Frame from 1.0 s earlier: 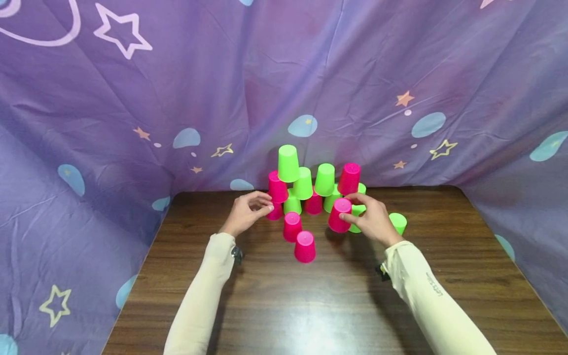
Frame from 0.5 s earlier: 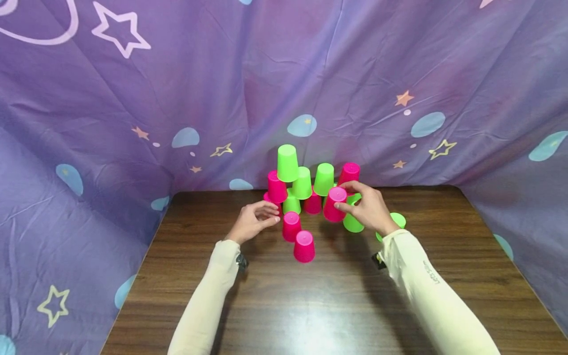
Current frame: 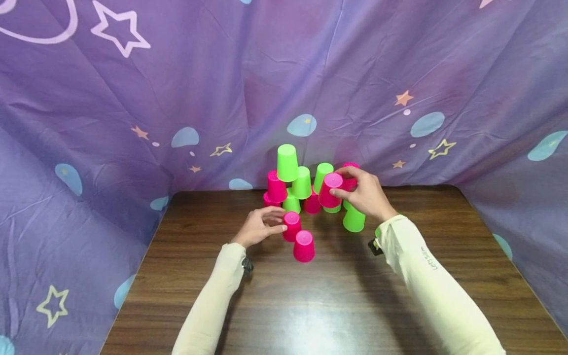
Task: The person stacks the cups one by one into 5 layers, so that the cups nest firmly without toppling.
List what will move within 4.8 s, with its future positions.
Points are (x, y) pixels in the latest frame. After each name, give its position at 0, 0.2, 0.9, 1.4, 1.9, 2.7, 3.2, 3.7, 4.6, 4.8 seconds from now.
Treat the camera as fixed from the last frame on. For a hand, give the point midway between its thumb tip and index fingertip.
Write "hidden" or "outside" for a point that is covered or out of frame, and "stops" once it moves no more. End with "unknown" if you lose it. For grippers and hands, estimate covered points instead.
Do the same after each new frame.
pink plastic cup: (330, 190) (329, 185) (325, 169) (323, 163) (319, 160) (315, 158) (322, 162) stops
pink plastic cup: (292, 227) (292, 227) (292, 227) (293, 227) (293, 227) (289, 226) (288, 223) (290, 218) (297, 211) (298, 210)
left hand: (294, 218) (295, 218) (298, 220) (299, 220) (300, 220) (298, 218) (296, 215) (298, 210) (305, 203) (307, 202)
right hand: (340, 183) (338, 177) (333, 160) (329, 153) (325, 150) (326, 150) (342, 157) (353, 164) (361, 183) (360, 188)

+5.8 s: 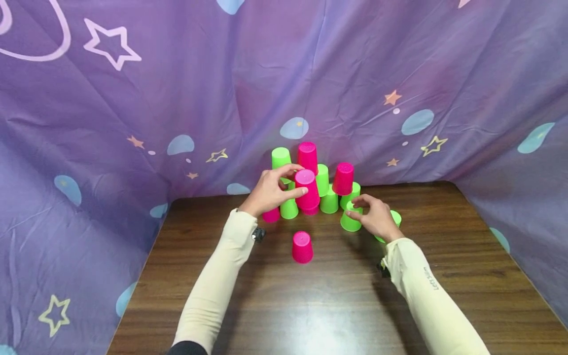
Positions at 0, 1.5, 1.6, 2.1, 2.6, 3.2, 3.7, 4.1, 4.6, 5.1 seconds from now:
pink plastic cup: (306, 189) (322, 159) (324, 158) (330, 157) (330, 158) (332, 157) (332, 156) (331, 156) (325, 157) (325, 157)
green plastic cup: (351, 217) (349, 217) (349, 217) (346, 222) (343, 223) (343, 227) (344, 226) (342, 224) (338, 221) (332, 217)
left hand: (313, 181) (330, 151) (332, 149) (337, 149) (340, 150) (343, 149) (341, 148) (336, 143) (313, 149) (302, 170)
right hand: (356, 206) (358, 206) (357, 207) (354, 211) (352, 212) (353, 215) (353, 214) (352, 213) (346, 209) (342, 205)

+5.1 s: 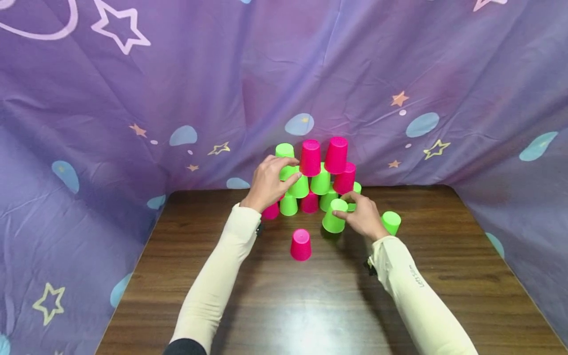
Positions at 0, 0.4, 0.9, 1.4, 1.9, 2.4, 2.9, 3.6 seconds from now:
green plastic cup: (335, 216) (333, 210) (331, 202) (328, 187) (328, 172) (329, 157) (331, 143) (329, 129)
left hand: (307, 168) (307, 187) (308, 215) (309, 230) (310, 237) stops
right hand: (344, 205) (342, 199) (340, 191) (337, 176) (338, 160) (338, 144) (339, 131) (337, 118)

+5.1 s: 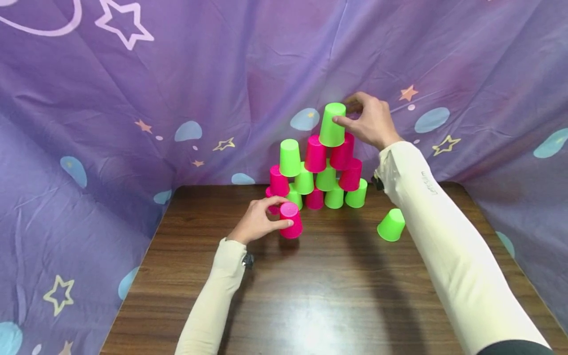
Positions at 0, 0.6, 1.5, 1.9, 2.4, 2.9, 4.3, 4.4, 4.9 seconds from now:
pink plastic cup: (290, 220) (288, 196) (289, 157) (292, 146) (295, 128) stops
green plastic cup: (391, 225) (391, 225) (391, 225) (391, 225) (391, 225) (391, 225) (388, 222) (387, 221) (379, 215)
left hand: (299, 212) (296, 188) (297, 149) (299, 138) (303, 120) (304, 116) (297, 123) (292, 127) (279, 164)
right hand: (346, 114) (357, 126) (381, 175) (389, 190) (397, 199) (399, 209) (397, 214) (394, 212) (387, 205)

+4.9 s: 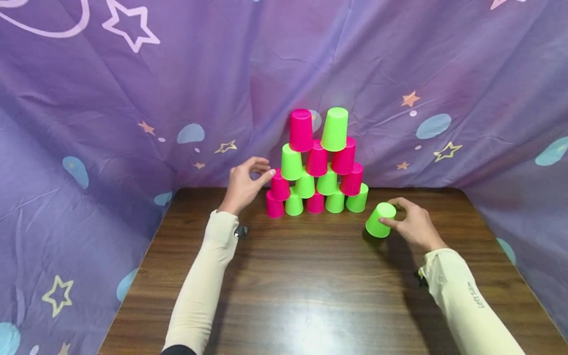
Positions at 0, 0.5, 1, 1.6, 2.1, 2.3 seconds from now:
green plastic cup: (381, 220) (376, 213) (372, 201) (359, 176) (353, 151) (352, 139)
left hand: (281, 168) (275, 206) (280, 225) (281, 234) stops
right hand: (389, 210) (383, 202) (376, 192) (366, 167) (361, 140) (358, 130)

